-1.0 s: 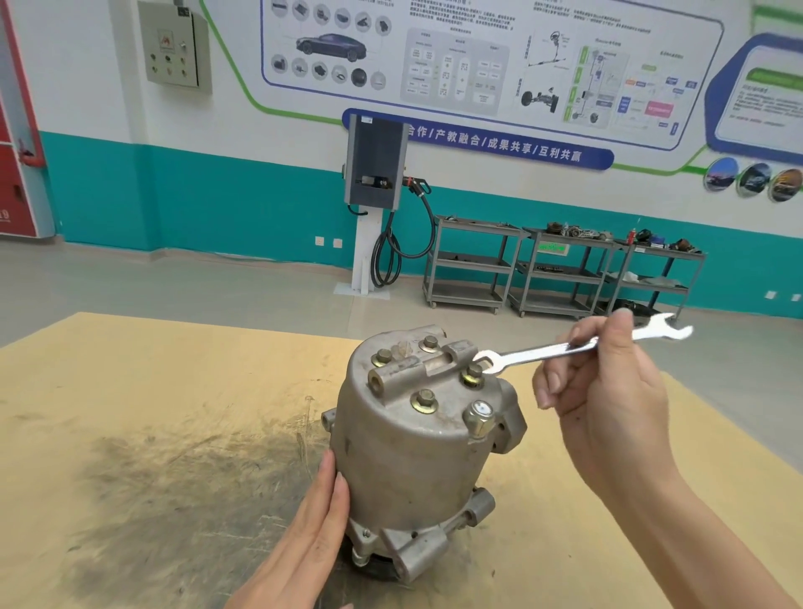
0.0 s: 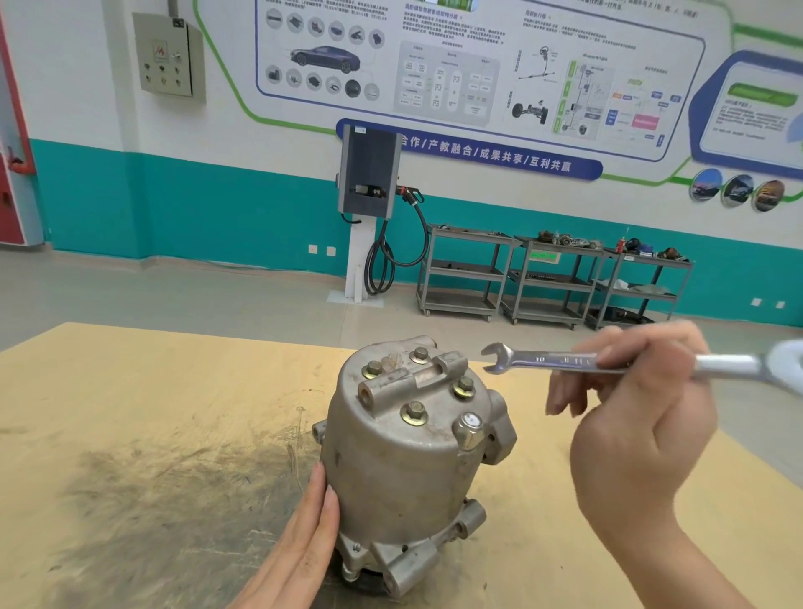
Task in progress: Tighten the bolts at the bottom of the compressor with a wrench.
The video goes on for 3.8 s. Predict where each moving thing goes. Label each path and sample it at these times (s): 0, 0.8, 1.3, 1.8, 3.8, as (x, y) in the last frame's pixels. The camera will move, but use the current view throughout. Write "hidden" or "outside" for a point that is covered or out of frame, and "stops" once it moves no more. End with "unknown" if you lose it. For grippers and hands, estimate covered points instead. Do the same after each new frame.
silver double open-end wrench: hidden (547, 354) (534, 459) hidden hidden

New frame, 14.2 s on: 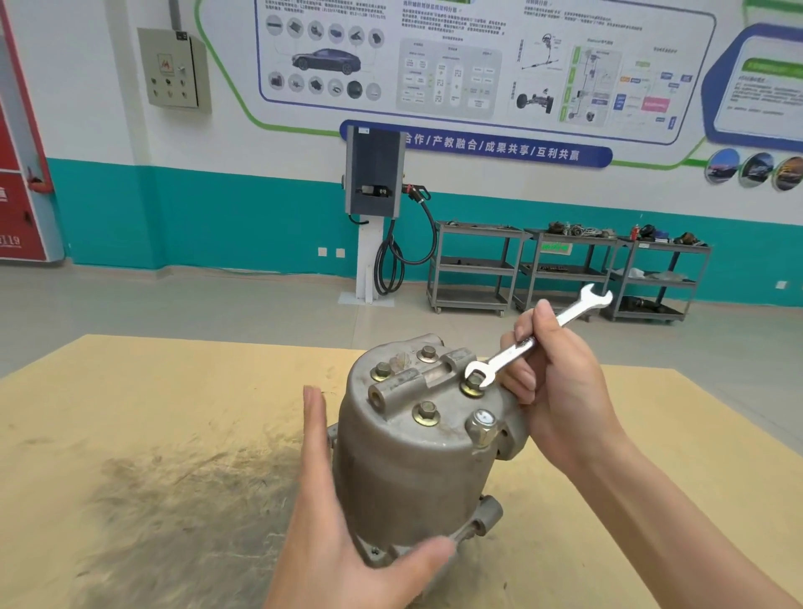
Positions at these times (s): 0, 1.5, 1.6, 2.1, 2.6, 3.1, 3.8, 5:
silver double open-end wrench: hidden (594, 430) (546, 460) (552, 327) (554, 409) (541, 324) (572, 383) (543, 338)

